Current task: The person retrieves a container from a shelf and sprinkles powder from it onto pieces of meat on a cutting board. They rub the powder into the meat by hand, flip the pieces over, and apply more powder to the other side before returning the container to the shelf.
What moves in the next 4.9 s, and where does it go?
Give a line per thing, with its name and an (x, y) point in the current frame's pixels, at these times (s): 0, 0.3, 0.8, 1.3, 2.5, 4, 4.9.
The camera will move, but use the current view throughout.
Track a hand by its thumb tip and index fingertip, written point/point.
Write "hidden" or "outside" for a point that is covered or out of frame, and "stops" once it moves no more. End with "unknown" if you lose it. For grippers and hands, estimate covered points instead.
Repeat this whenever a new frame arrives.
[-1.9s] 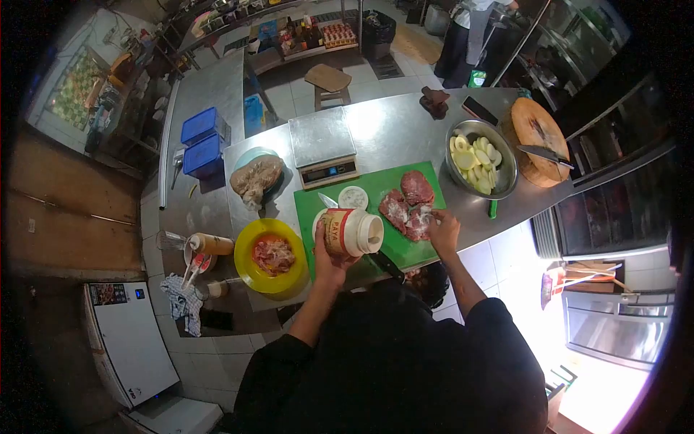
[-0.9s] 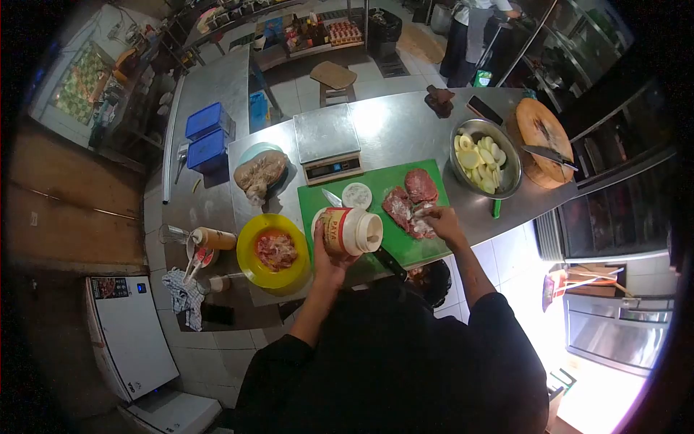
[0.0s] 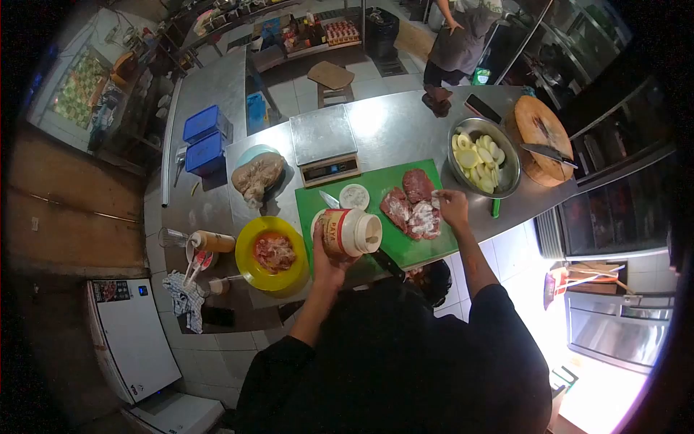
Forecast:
right hand: (441, 194)/(436, 189) (446, 203)/(443, 200) (428, 218)/(428, 214) (422, 212)/(417, 209) (392, 200)/(386, 194) (415, 241)/(421, 219) (419, 248)/(421, 228)

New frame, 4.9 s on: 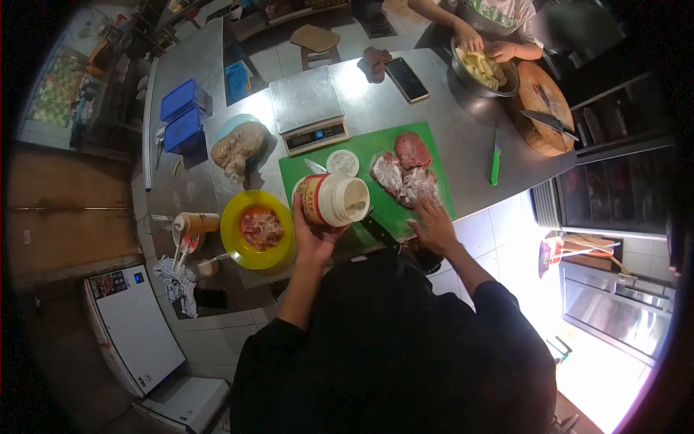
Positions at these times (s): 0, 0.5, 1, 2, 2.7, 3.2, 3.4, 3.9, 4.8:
white plastic powder jar with red and tan label: (332, 201) (331, 200) (320, 198) (338, 205) (351, 211) (343, 204) (344, 199) (341, 199) (330, 211)
left hand: (294, 193)/(321, 183) (293, 191)/(325, 181) (280, 193)/(315, 181) (305, 189)/(333, 188) (320, 188)/(352, 193) (314, 187)/(344, 192) (308, 188)/(338, 186) (306, 192)/(333, 185) (294, 206)/(322, 197)
right hand: (414, 217)/(416, 196) (408, 199)/(402, 181) (349, 225)/(331, 203) (359, 235)/(353, 216) (387, 225)/(366, 222) (372, 206)/(359, 205) (367, 196)/(363, 189) (421, 143)/(419, 137) (410, 134)/(412, 129)

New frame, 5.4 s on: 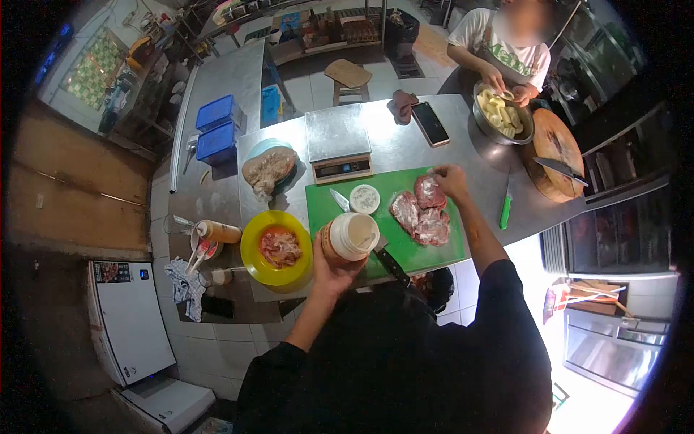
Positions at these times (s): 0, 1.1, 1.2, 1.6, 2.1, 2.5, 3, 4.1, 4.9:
right hand: (434, 172)/(435, 168) (440, 186)/(437, 182) (438, 183)/(435, 178) (441, 181)/(440, 175) (420, 200)/(426, 180) (423, 210)/(431, 185) (421, 206)/(430, 182) (419, 195)/(421, 174) (399, 226)/(404, 202)

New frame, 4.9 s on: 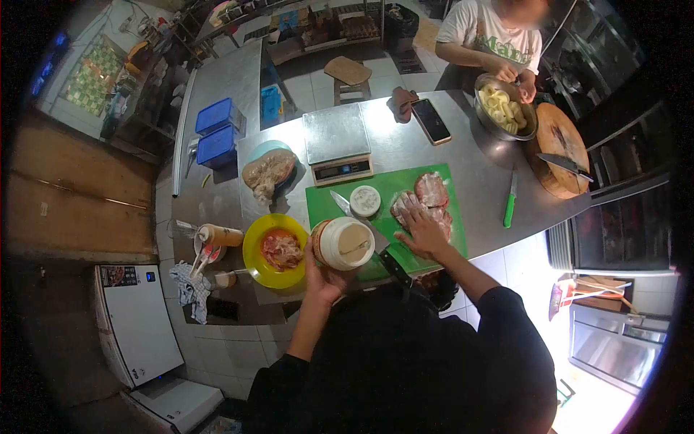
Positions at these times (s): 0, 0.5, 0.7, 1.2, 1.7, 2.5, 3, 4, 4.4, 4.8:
white plastic powder jar with red and tan label: (343, 244) (340, 242) (336, 243) (331, 241) (331, 241) (336, 241) (338, 241) (335, 242) (332, 247) (323, 250)
round slice of raw meat: (432, 190) (432, 190) (429, 188) (434, 190) (439, 173) (434, 185) stops
left hand: (304, 236)/(338, 230) (302, 235)/(336, 228) (299, 234)/(332, 226) (294, 235)/(329, 225) (293, 234)/(328, 224) (300, 232)/(337, 225) (302, 232)/(337, 224) (297, 233)/(333, 225) (294, 238)/(329, 228) (285, 243)/(323, 231)
right hand: (400, 228)/(405, 203) (412, 204)/(411, 186) (427, 185)/(429, 168) (429, 189)/(434, 176) (441, 172)/(440, 165) (436, 222)/(445, 209) (433, 230)/(440, 220) (435, 235)/(433, 223) (401, 205)/(398, 188) (410, 210)/(411, 199)

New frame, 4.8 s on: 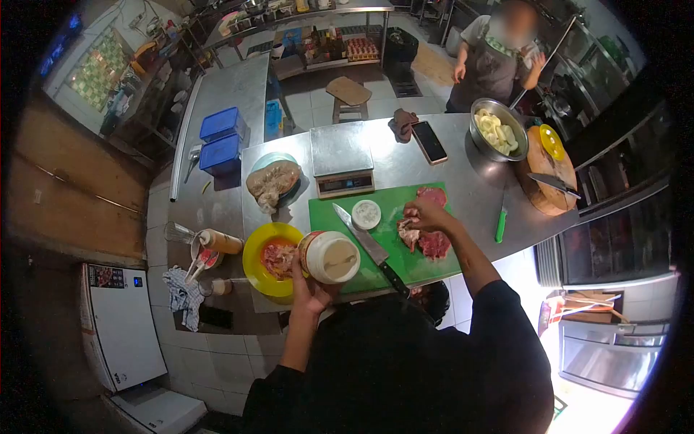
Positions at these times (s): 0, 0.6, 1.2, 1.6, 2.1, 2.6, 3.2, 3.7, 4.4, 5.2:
white plastic powder jar with red and tan label: (329, 257) (333, 258) (336, 251) (348, 255) (348, 259) (364, 257) (358, 263) (374, 262) (373, 254) (362, 249)
left hand: (293, 248)/(328, 240) (298, 248)/(330, 241) (300, 240)/(333, 231) (313, 241)/(338, 240) (312, 251)/(339, 245) (334, 239)/(357, 246) (328, 256)/(350, 252) (358, 267)/(366, 246) (348, 239)/(369, 245) (330, 236)/(357, 238)
right hand: (409, 224)/(410, 213) (407, 245)/(402, 231) (383, 265)/(373, 246) (364, 281)/(361, 261) (375, 285)/(363, 266) (347, 288)/(332, 273) (362, 276)/(352, 264) (394, 262)/(387, 255) (389, 253)/(392, 246) (381, 236)/(380, 230)

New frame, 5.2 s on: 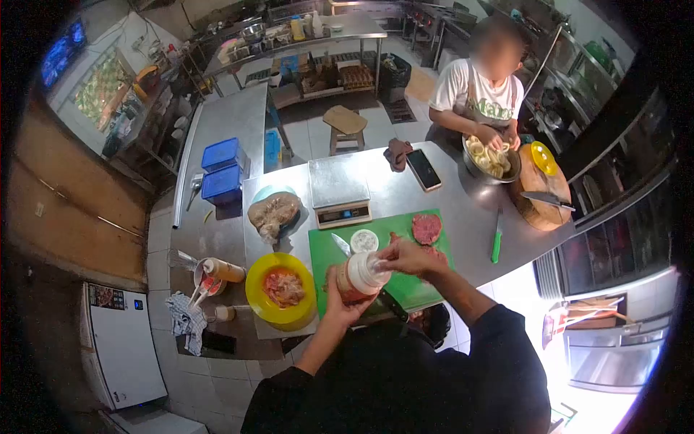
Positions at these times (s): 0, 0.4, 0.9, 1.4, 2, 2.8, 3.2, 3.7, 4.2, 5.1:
white plastic powder jar with red and tan label: (361, 277) (346, 283) (338, 288) stops
left hand: (330, 265)/(356, 266) (318, 271)/(340, 269) (308, 279)/(331, 278) (310, 279)/(335, 279) (310, 282)/(334, 280) stops
right hand: (379, 264)/(378, 258) (429, 224)/(425, 223) (422, 219)/(423, 216) (428, 211)/(431, 207) (428, 223)/(427, 217) (434, 219)/(438, 212) (408, 231)/(407, 227) (404, 236)/(402, 233) (408, 239)/(404, 233) (410, 241)/(409, 235)

